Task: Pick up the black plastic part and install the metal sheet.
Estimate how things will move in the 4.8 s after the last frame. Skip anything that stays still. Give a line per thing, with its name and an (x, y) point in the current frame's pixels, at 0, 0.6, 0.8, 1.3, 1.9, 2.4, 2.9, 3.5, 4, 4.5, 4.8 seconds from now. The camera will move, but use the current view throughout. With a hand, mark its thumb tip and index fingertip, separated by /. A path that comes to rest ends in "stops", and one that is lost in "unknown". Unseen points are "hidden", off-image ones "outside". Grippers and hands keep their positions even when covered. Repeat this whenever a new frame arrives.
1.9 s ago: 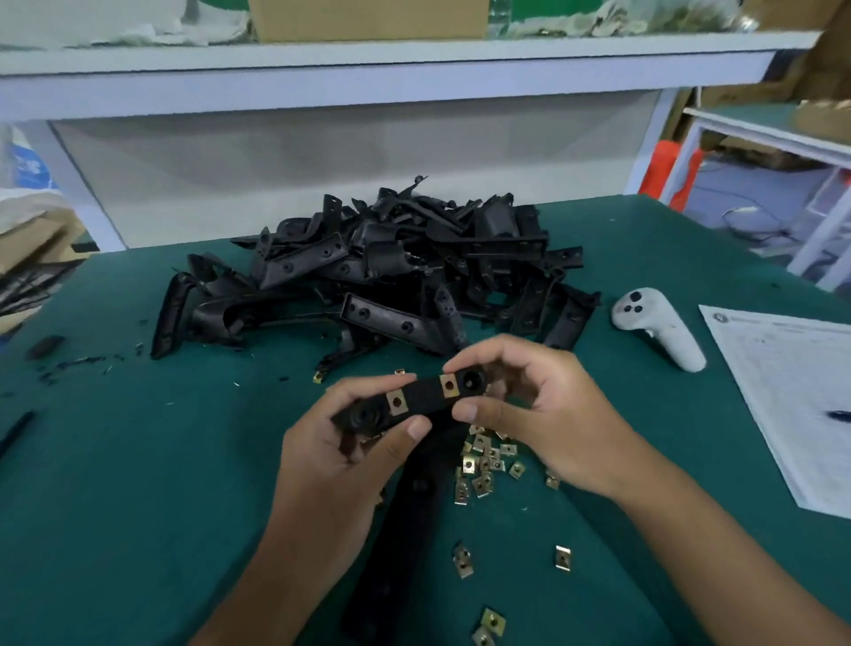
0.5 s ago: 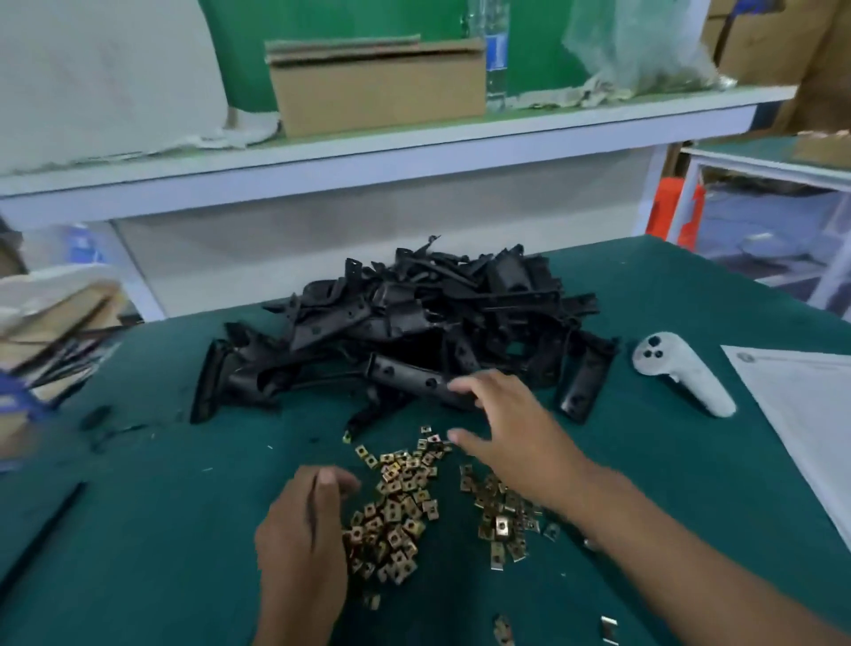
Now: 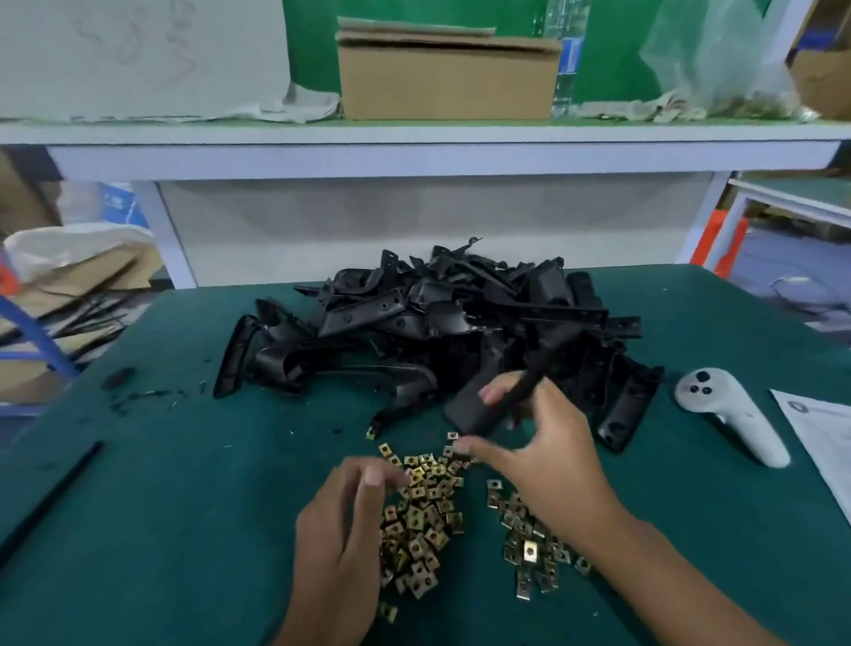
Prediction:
black L-shaped plastic part: (503, 397) (412, 531) (431, 537) (412, 551) (434, 561) (459, 564) (459, 566) (457, 583) (456, 603) stops
small brass metal clip: hidden hidden hidden hidden (483, 446) (478, 445) (493, 443) (471, 485) (472, 490) stops
left hand: (378, 464)/(408, 472) (401, 488)/(388, 434) (430, 517)/(413, 471) (416, 504)/(399, 466) (443, 522)/(425, 476) (458, 524)/(448, 495) (456, 519)/(451, 489) (464, 523)/(462, 476) (464, 523)/(456, 486) (454, 521)/(453, 485) (456, 522)/(451, 484)
right hand: (453, 440)/(490, 403) (461, 502)/(453, 446) (456, 509)/(452, 495) (459, 509)/(455, 502) (489, 451)/(474, 424) (488, 457)/(473, 438) (504, 436)/(481, 451) (475, 470)/(465, 490) (475, 478)/(462, 480) stops

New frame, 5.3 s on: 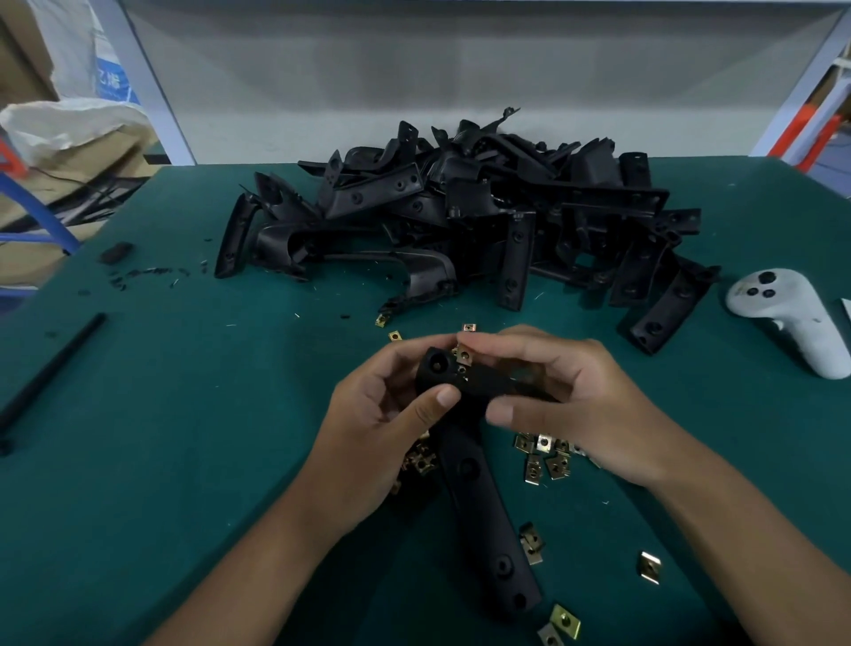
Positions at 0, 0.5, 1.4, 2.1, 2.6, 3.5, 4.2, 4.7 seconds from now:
black L-shaped plastic part: (464, 459) (467, 464) (412, 444) (447, 470) (447, 475) (450, 478) (449, 454) (485, 419)
small brass metal clip: (463, 356) (459, 372) (387, 331) (429, 373) (433, 379) (438, 384) (410, 365) (437, 349)
small brass metal clip: hidden hidden hidden (506, 335) (499, 353) (492, 391) (463, 370) (495, 341)
left hand: (458, 379)/(461, 335) (454, 383)/(467, 350) (428, 356)/(426, 336) (468, 413)/(458, 372) (475, 418)/(466, 377) (476, 426)/(471, 383) (454, 390)/(439, 356) (440, 382)/(433, 353)
right hand: (481, 405)/(459, 340) (469, 403)/(458, 357) (481, 391)/(473, 393) (516, 336)/(490, 320) (504, 351)/(494, 342) (496, 376)/(487, 382) (473, 396)/(465, 356) (504, 361)/(495, 321)

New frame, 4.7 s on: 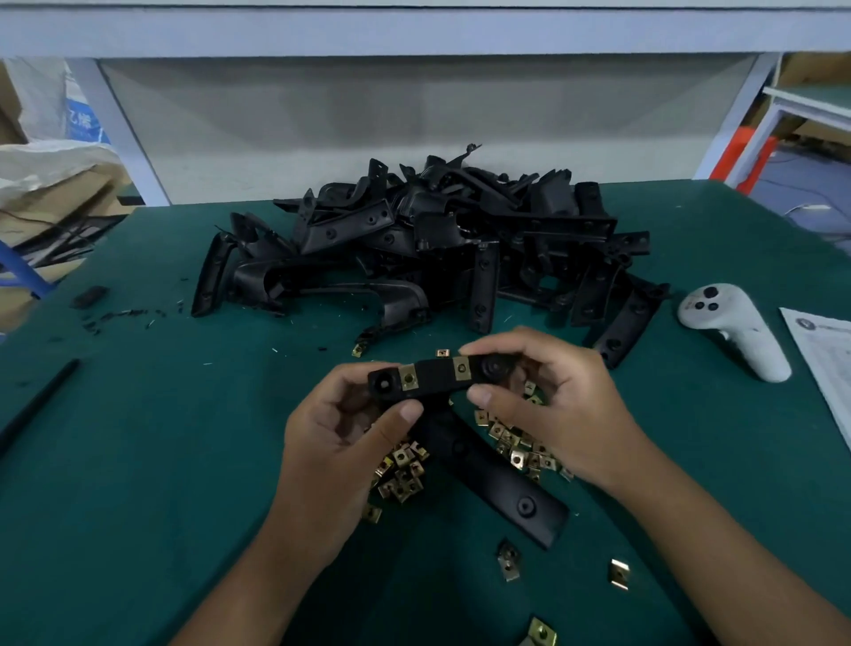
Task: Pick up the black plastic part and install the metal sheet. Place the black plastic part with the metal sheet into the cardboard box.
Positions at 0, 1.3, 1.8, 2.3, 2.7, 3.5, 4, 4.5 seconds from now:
black L-shaped plastic part: (592, 289) (592, 289) (624, 271) (423, 323) (339, 388) (406, 442) (412, 456) (429, 468)
left hand: (412, 410)/(405, 382) (507, 420)/(509, 440) unknown
right hand: (471, 387)/(461, 349) outside (620, 292)/(599, 304) (461, 386)/(459, 315) (447, 434)/(426, 374) (445, 416)/(443, 411) (482, 352)/(465, 349) (488, 360)/(497, 355)

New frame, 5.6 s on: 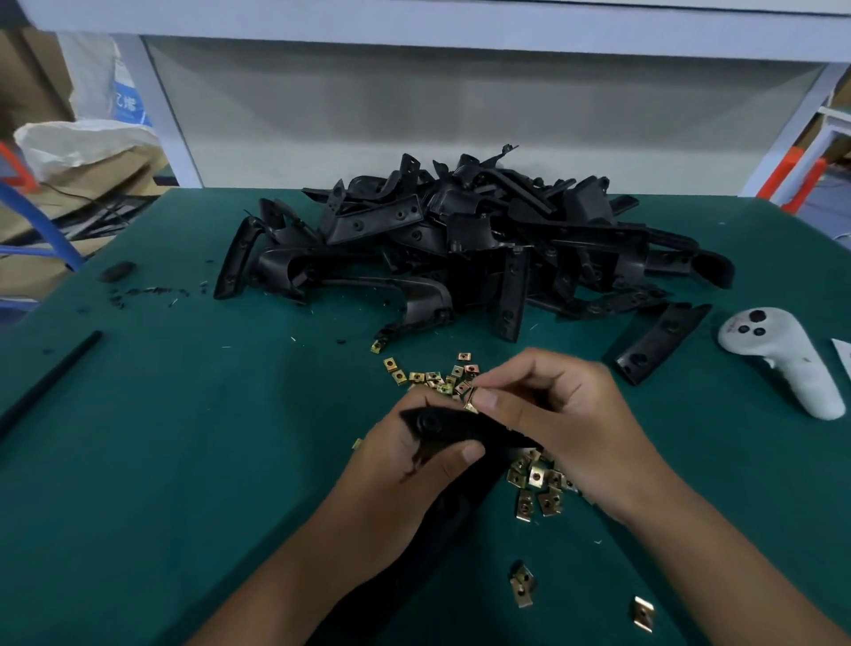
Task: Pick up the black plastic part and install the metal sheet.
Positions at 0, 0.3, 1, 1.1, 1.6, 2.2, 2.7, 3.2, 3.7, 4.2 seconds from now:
black L-shaped plastic part: (445, 506) (449, 514) (446, 520) (444, 522) (428, 487) (430, 472) (440, 489) (444, 495) (444, 499) (447, 503)
small brass metal clip: (471, 400) (466, 409) (474, 419) (475, 423) (437, 398) (403, 383) (427, 409) (431, 412) (434, 414) (436, 417)
small brass metal clip: hidden hidden hidden hidden hidden (516, 357) (503, 365) (510, 374) (498, 394) (498, 402)
left hand: (484, 444)/(471, 426) (487, 456)/(443, 443) (502, 472)/(470, 415) (501, 472)/(469, 412) (460, 424)/(447, 387) (460, 412)/(432, 359) (476, 448)/(477, 408) (486, 453)/(479, 408) (484, 453)/(480, 414) (484, 457)/(480, 422)
right hand: (477, 395)/(473, 388) (471, 401)/(466, 394) (482, 406)/(467, 404) (481, 411)/(469, 412) (471, 420)/(445, 383) (530, 363)/(516, 331) (517, 363)/(510, 329) (521, 355)/(496, 352) (499, 375)/(491, 382) (495, 380)/(490, 393)

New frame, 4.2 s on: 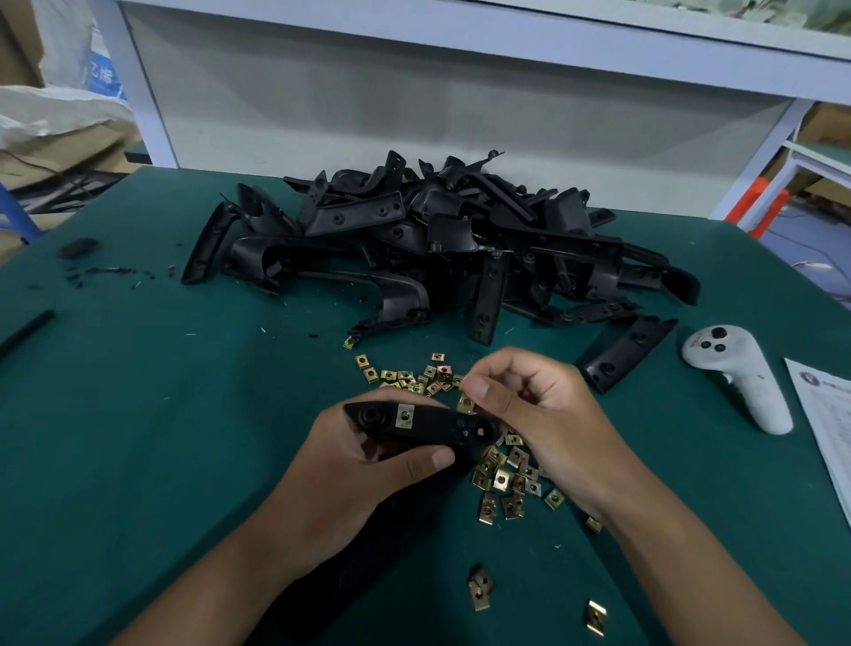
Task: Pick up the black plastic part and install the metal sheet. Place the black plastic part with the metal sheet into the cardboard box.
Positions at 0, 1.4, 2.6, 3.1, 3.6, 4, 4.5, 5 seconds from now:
black L-shaped plastic part: (410, 503) (387, 495) (674, 535) outside hidden hidden hidden hidden
small brass metal clip: (404, 416) (391, 407) (773, 488) hidden hidden hidden hidden hidden
small brass metal clip: (467, 404) (447, 415) (837, 568) hidden hidden hidden hidden hidden
right hand: (466, 381)/(460, 394) (457, 426)/(443, 405) (807, 606)/(841, 556) unknown

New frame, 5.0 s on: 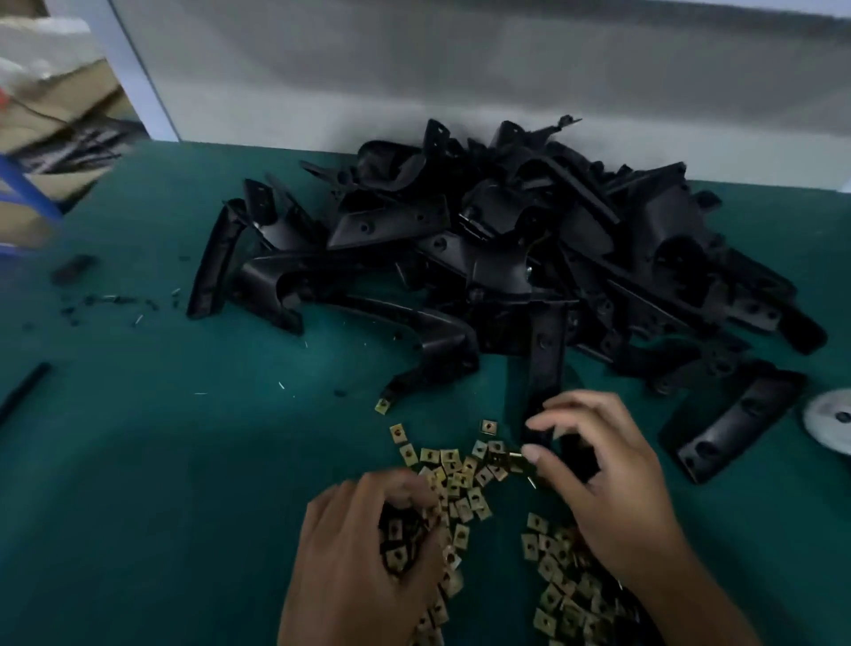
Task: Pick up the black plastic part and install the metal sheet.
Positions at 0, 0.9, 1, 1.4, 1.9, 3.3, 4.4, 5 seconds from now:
black L-shaped plastic part: (545, 362) (608, 341) (609, 339) (350, 423) (358, 431) (374, 538) (429, 614) (430, 632)
small brass metal clip: hidden hidden hidden hidden hidden (514, 550) (521, 560) (525, 585)
left hand: (444, 533)/(434, 495) (402, 483)/(377, 467) (401, 485)/(384, 469) (414, 509)/(379, 416) (390, 488)/(407, 470) (415, 543)/(408, 507) outside/(507, 614) outside/(497, 641)
right hand: (526, 447)/(526, 430) (761, 412)/(783, 405) (744, 400)/(745, 401) (489, 506)/(491, 505) (439, 570)/(434, 488) (523, 560)/(507, 533) (547, 567)/(508, 521) (550, 581)/(516, 565)

